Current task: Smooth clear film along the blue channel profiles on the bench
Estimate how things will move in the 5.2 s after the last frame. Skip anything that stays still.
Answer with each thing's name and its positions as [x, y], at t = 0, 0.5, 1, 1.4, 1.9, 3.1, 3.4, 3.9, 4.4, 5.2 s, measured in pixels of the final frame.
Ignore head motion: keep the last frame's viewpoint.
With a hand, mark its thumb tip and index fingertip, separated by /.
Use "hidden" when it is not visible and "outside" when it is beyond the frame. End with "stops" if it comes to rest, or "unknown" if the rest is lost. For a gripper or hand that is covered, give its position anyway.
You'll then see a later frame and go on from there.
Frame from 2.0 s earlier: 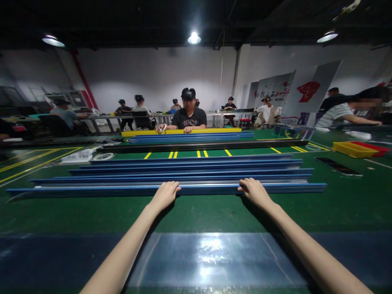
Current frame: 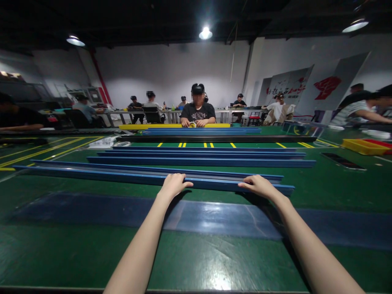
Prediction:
long blue channel profile: [140, 176] [138, 177] [137, 177] [142, 177] [149, 178] [141, 179] stops
clear film strip: [190, 216] [190, 216] [190, 216] [190, 216] [190, 216] [191, 214] [190, 213] [192, 205] [192, 199] [194, 182]
left hand: [191, 183]/[185, 183] [187, 180]/[181, 184] [189, 182]/[186, 183] [212, 192]/[214, 182] [230, 216]/[221, 204] [227, 209]/[220, 198] [227, 207]/[220, 197] [220, 195]/[223, 185] [219, 192]/[224, 189] [217, 192]/[216, 181]
right hand: [238, 184]/[244, 190] [235, 184]/[240, 189] [230, 185]/[236, 189] [229, 188]/[235, 190] [239, 183]/[242, 189] [232, 192]/[233, 193] [232, 202]/[232, 200] [236, 186]/[233, 189] [238, 180]/[236, 182] [248, 174]/[248, 171]

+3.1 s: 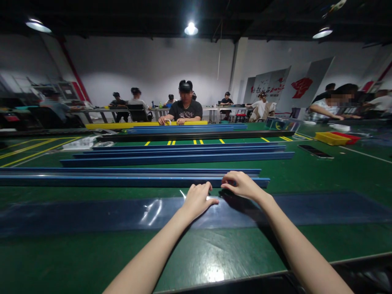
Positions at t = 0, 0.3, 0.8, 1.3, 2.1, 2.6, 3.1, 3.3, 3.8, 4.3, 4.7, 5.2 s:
clear film strip: [183, 211] [182, 209] [183, 202] [183, 196] [184, 179] [183, 176] [178, 176] [176, 176] [170, 176] [157, 176] [152, 176] [146, 176]
left hand: [219, 202]/[211, 192] [218, 200]/[212, 192] [211, 189]/[214, 179] [210, 186]/[214, 183] [208, 187]/[206, 176] [201, 178]/[196, 173] [169, 170]/[164, 170] [169, 171]/[163, 170] [204, 184]/[204, 175] [193, 175]/[188, 178] [199, 179]/[197, 174] [204, 184]/[204, 179]
right hand: [222, 185]/[223, 187] [223, 195]/[223, 193] [226, 179]/[223, 183] [228, 173]/[226, 176] [237, 167]/[236, 165] [223, 175]/[224, 173] [227, 175]/[232, 170] [227, 176]/[233, 169] [217, 180]/[217, 172] [231, 169]/[235, 174] [226, 172]/[230, 177] [221, 177]/[219, 175]

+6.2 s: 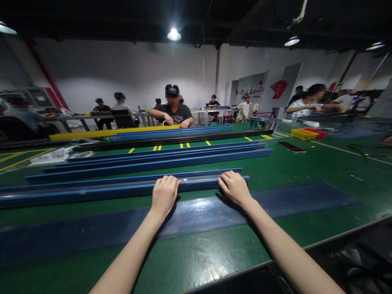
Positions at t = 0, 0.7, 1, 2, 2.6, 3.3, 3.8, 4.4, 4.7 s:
long blue channel profile: [115, 189] [115, 189] [115, 189] [125, 191] [138, 187] [150, 181] [147, 185] [143, 186] [143, 187]
clear film strip: [119, 187] [121, 187] [120, 187] [125, 189] [134, 187] [143, 182] [139, 186] [136, 186] [136, 187]
left hand: [180, 181]/[178, 185] [192, 190]/[193, 183] [192, 190]/[193, 183] [197, 189]/[193, 186] [230, 183]/[224, 178] [235, 186]/[229, 181] [231, 185]/[229, 181] stops
right hand: [219, 179]/[221, 182] [235, 171]/[233, 169] unknown

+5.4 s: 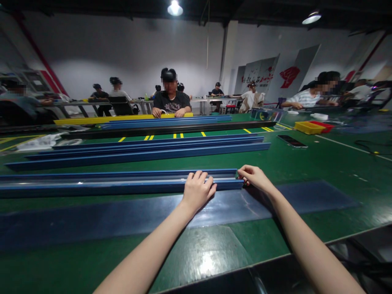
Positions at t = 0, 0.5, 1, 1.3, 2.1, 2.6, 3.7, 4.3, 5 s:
left hand: [216, 184]/[211, 182] [215, 185]/[210, 184] [215, 185]/[209, 186] [215, 185]/[209, 185] [215, 184]/[209, 186] [215, 185]/[209, 185] [214, 183]/[218, 177] [212, 184]/[215, 178] [214, 184]/[214, 180]

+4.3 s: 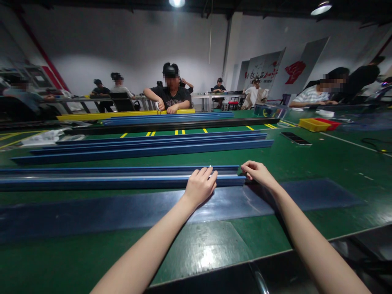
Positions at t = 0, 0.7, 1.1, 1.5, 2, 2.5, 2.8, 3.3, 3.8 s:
left hand: [214, 180]/[217, 174] [216, 180]/[216, 177] [215, 180]/[212, 182] stops
right hand: [241, 167]/[243, 171] [241, 168]/[244, 175] [239, 171]/[242, 178] stops

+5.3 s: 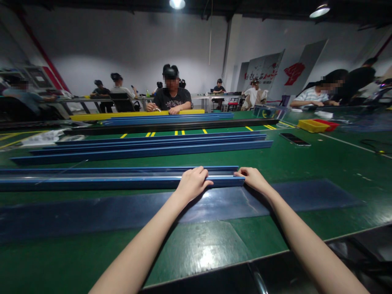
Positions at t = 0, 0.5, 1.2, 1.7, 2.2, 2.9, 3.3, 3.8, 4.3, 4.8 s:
long blue channel profile: [109, 179] [108, 179] [109, 179] [110, 179] [111, 177] [115, 169] [118, 168] [116, 169] [115, 170] [112, 170]
clear film strip: [111, 176] [110, 176] [111, 177] [112, 177] [112, 175] [117, 167] [120, 167] [118, 167] [117, 169] [114, 168]
left hand: [212, 182]/[205, 179] [212, 183]/[206, 180] [213, 184]/[206, 181] [211, 186]/[207, 178] [201, 181]/[205, 178] [185, 175]/[183, 168] stops
right hand: [234, 173]/[239, 179] [238, 170]/[244, 178] [239, 169]/[241, 177] [224, 177]/[230, 179] [213, 169]/[217, 177] [214, 159]/[218, 166] stops

